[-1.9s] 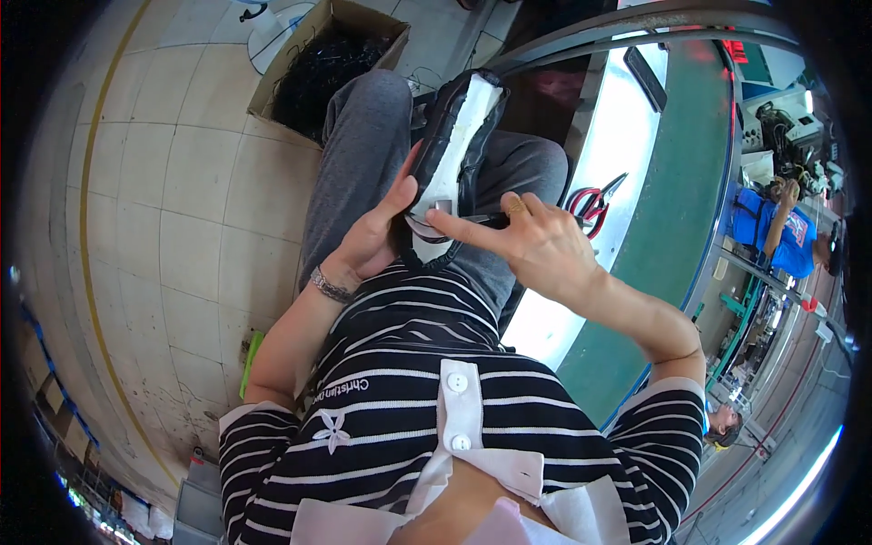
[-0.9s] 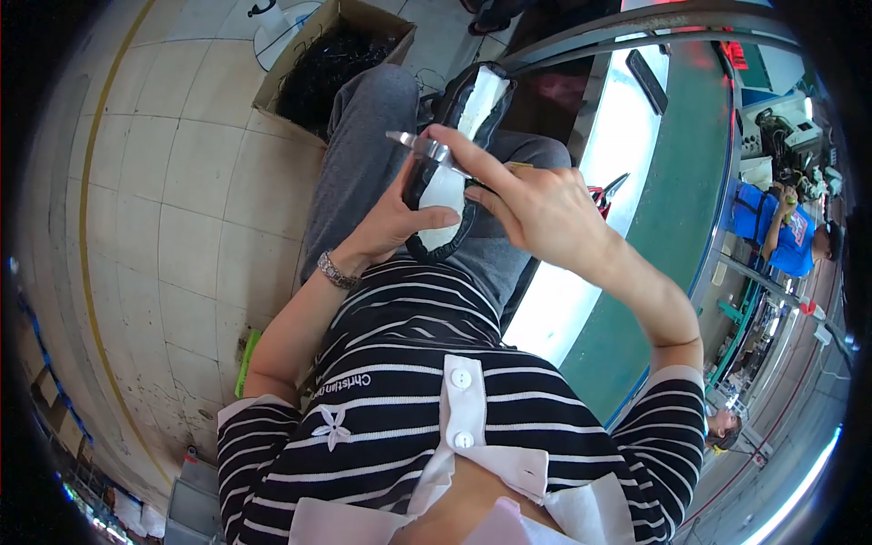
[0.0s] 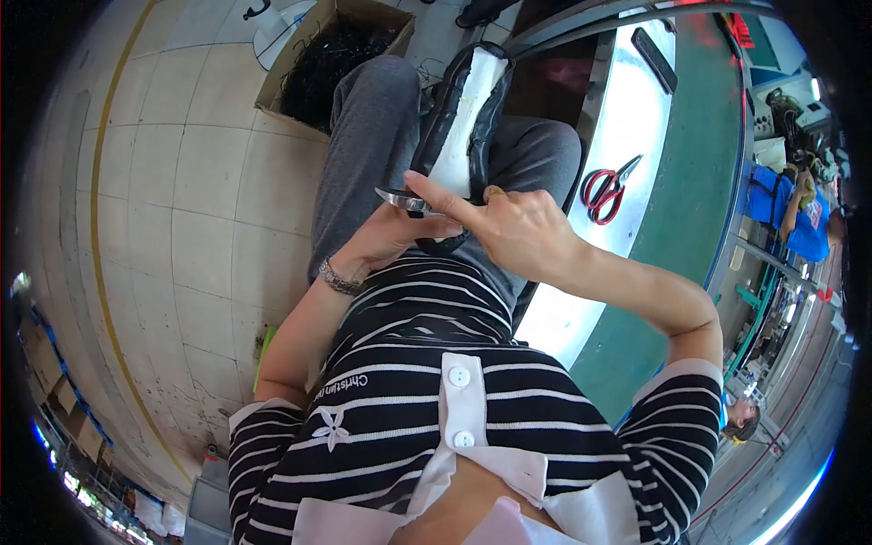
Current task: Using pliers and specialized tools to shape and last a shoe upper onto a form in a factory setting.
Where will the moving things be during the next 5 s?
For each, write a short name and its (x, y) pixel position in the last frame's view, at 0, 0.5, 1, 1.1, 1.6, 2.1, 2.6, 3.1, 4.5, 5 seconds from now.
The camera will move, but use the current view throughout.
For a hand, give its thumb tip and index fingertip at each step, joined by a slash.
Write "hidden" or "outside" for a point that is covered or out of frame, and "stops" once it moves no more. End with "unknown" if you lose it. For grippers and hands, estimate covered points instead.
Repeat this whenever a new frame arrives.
black ankle boot on a last: (461, 143) (453, 147) (461, 146) (461, 145) (456, 133) (457, 148) (462, 151) (465, 191) (470, 215) (463, 212)
green-handled lasting pliers: (425, 206) (426, 253) (441, 184) (450, 191) (463, 163) (475, 79) (605, 159) (523, 276) (519, 276) (515, 284)
left hand: (445, 222)/(449, 204) (442, 230)/(452, 200) (457, 228)/(461, 208) (448, 225)/(456, 207) (461, 235)/(461, 208) (462, 235)/(456, 199) (482, 138)/(466, 111) (446, 260)/(450, 142) (489, 181)/(447, 125) (484, 175)/(439, 120)
right hand: (474, 229)/(402, 192) (472, 246)/(391, 238) (479, 227)/(417, 195) (486, 224)/(414, 191) (491, 196)/(429, 156) (507, 105)/(467, 54) (598, 164)/(572, 145) (513, 258)/(504, 256) (504, 247)/(491, 253) (494, 258)/(489, 242)

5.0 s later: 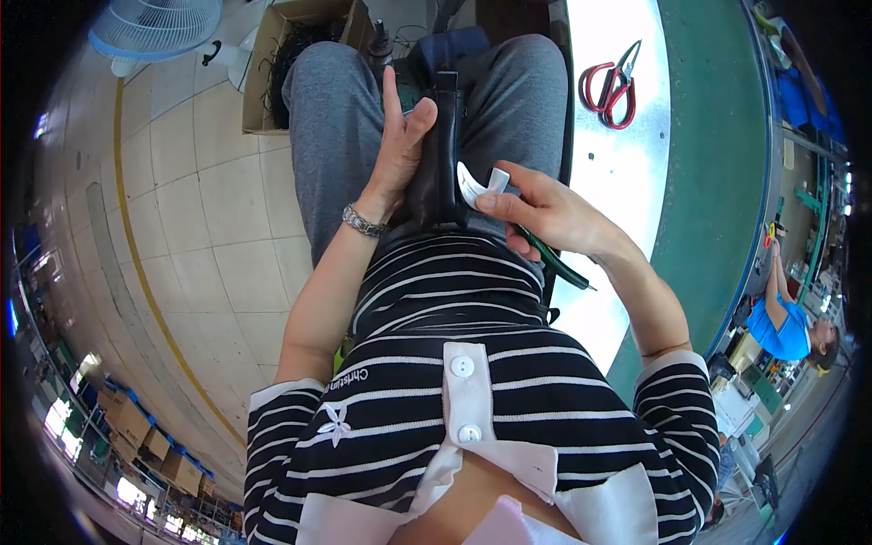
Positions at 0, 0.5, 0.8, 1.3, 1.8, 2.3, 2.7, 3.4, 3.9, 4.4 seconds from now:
black ankle boot on a last: (439, 157) (438, 150) (437, 150) (450, 148) (475, 176) (478, 188) (609, 132) (689, 212) (689, 206) (696, 207)
green-handled lasting pliers: (515, 221) (495, 227) (510, 252) (616, 203) (610, 215) stops
left hand: (430, 107)/(386, 74) (425, 99)/(389, 71) (389, 86)/(425, 85) (410, 51)/(461, 104) (448, 36)/(510, 123) (538, 84)/(535, 182) (421, 53)/(467, 77) (417, 96)/(430, 116) (424, 95)/(433, 114) (423, 103)/(431, 120)
right hand: (476, 197)/(482, 181) (474, 241)/(493, 222) (496, 262)/(510, 240) (610, 220)/(626, 194) (552, 169)/(557, 146) (515, 79)/(502, 74) (696, 134)/(689, 128) (674, 231)/(665, 244) (673, 230)/(661, 233) (661, 202)/(674, 230)

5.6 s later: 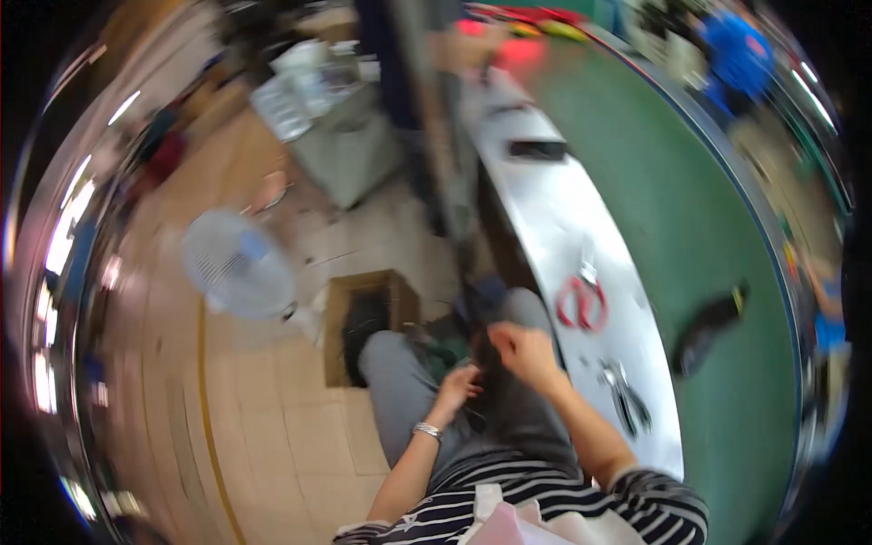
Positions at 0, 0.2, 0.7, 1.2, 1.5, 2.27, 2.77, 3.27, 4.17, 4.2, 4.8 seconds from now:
left hand: (470, 370)/(479, 371) (468, 377)/(474, 375) (465, 373)/(467, 368) (465, 376)/(465, 374) (464, 374)/(463, 370) (464, 375)/(465, 374) (464, 377)/(465, 376) (464, 376)/(465, 375) (464, 376)/(464, 377) (464, 376)/(464, 377) (480, 385)/(478, 378)
right hand: (502, 342)/(498, 338) (454, 374)/(455, 372) (457, 364)/(457, 358) (457, 367)/(458, 361) (458, 364)/(458, 359) (458, 366)/(456, 360) (460, 366)/(457, 361) (460, 366)/(457, 361) (459, 366)/(457, 362) (459, 366)/(457, 362) (507, 279)/(502, 274)

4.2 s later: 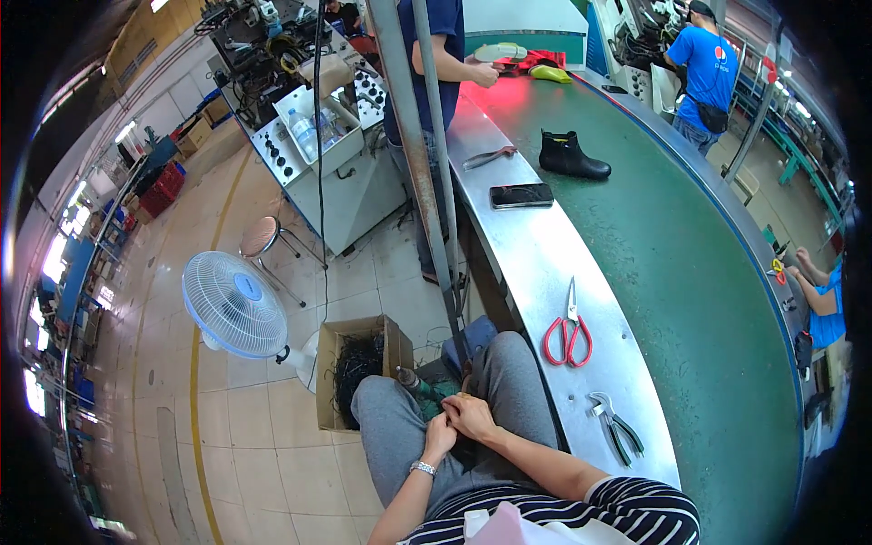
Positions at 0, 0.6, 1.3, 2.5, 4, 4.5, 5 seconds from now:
green-handled lasting pliers: (613, 422) (613, 422) (613, 422) (613, 422) (512, 390) (463, 378) (442, 373)
black ankle boot on a last: (570, 158) (570, 158) (565, 146) (489, 386) (340, 392) (338, 373) (337, 358)
left hand: (453, 417)/(453, 418) (469, 425)/(467, 418) (465, 431)/(465, 432) (501, 437)/(472, 353) (406, 394)/(408, 384) (411, 385)/(394, 376) (391, 362)/(393, 348)
right hand: (446, 407)/(445, 403) (488, 322)/(484, 318) (543, 155)/(553, 139) (495, 317)/(492, 328) (499, 407)/(495, 369) (454, 392)/(444, 355) (425, 376)/(421, 352)

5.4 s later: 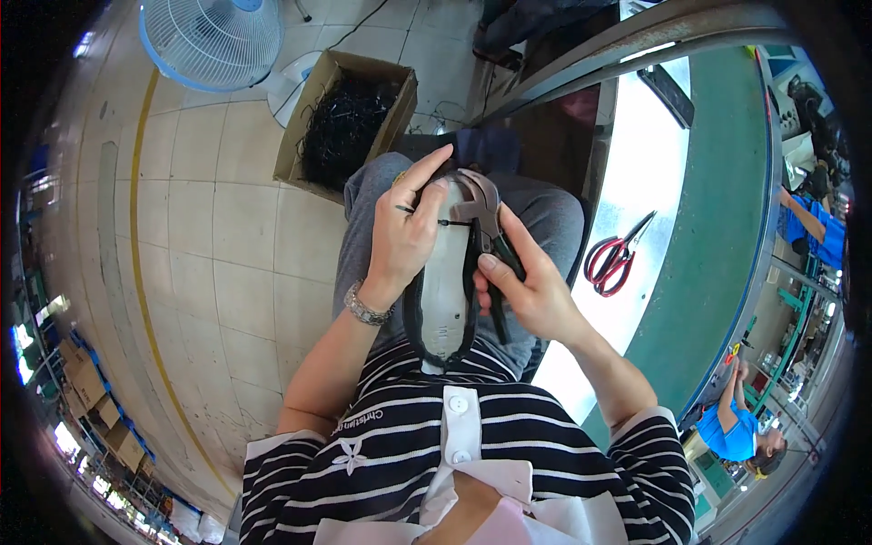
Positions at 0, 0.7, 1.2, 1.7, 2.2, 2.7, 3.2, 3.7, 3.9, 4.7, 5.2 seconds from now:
green-handled lasting pliers: (490, 238) (570, 160) (462, 212) (487, 193) (485, 184) (480, 213) (550, 326) (508, 342) (517, 347) (519, 366) (526, 354)
black ankle boot on a last: (443, 270) (447, 263) (450, 263) (446, 262) (450, 263) (444, 262) (472, 259) (459, 313) (463, 309) (466, 306) (464, 291)
black zip tie: (451, 222) (457, 216) (456, 210) (450, 207) (453, 209) (442, 202) (462, 289) hidden hidden hidden hidden
left hand: (437, 184)/(447, 153) (446, 173)/(451, 153) (442, 167)/(451, 141) (434, 172)/(445, 145) (462, 233)/(419, 162) (458, 263)/(441, 199) (466, 325)/(454, 217) (450, 315)/(456, 232) (486, 290)/(476, 262) (488, 284)/(474, 272) (480, 265)/(477, 243)
right hand: (489, 258)/(492, 197) (528, 207)/(566, 114) (496, 212)/(507, 135) (497, 210)/(511, 127) (489, 217)/(490, 146) (500, 217)/(492, 140) (498, 330)/(531, 256) (458, 358)/(496, 311) (506, 353)/(511, 322) (497, 356)/(511, 368) (516, 338)/(514, 339)

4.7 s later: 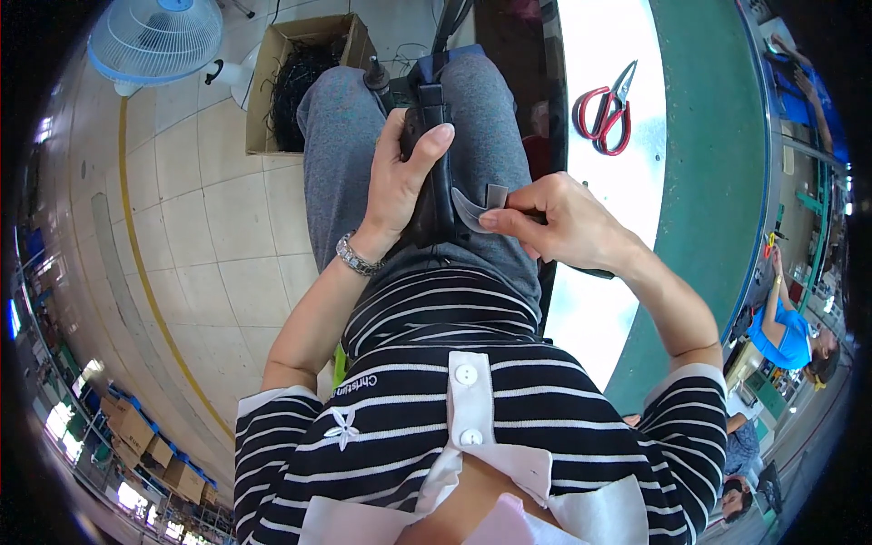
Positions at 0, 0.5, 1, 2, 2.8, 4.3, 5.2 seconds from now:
green-handled lasting pliers: (515, 218) (529, 219) (595, 230) (595, 230) (595, 230) (595, 230) (595, 215)
black ankle boot on a last: (433, 170) (430, 157) (427, 166) (436, 162) (342, 163) (404, 128) (398, 124)
red-handled scissors: (606, 112) (606, 112) (606, 112) (606, 112) (612, 109) (596, 134) (621, 122)
left hand: (447, 129)/(435, 133) (431, 111)/(432, 106) (443, 226)/(398, 137) (450, 248)/(400, 130) (297, 104)/(327, 93) (360, 68)/(355, 57) (329, 103)/(275, 61)
right hand: (488, 220)/(514, 241) (513, 209)/(515, 216) (539, 186)/(555, 146) (469, 115)/(455, 94) (605, 119)/(612, 124) (574, 144)/(581, 150) (593, 233)/(618, 217)

